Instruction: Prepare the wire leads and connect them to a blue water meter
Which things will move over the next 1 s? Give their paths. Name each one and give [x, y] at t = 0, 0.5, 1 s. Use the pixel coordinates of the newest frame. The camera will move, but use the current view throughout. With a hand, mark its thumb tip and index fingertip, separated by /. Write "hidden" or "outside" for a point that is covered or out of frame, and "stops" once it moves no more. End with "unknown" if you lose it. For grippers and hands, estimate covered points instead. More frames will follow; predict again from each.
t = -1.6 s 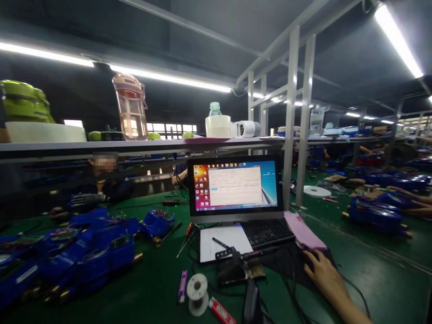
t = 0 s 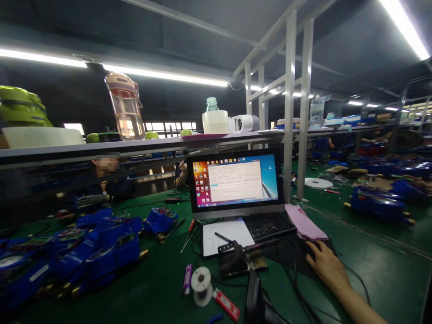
black computer mouse: [321, 249] [321, 251] [315, 258]
black handheld barcode scanner: [257, 300] [257, 300] [263, 309]
right hand: [310, 252]/[307, 242] [311, 252]/[308, 242] outside/[267, 296]

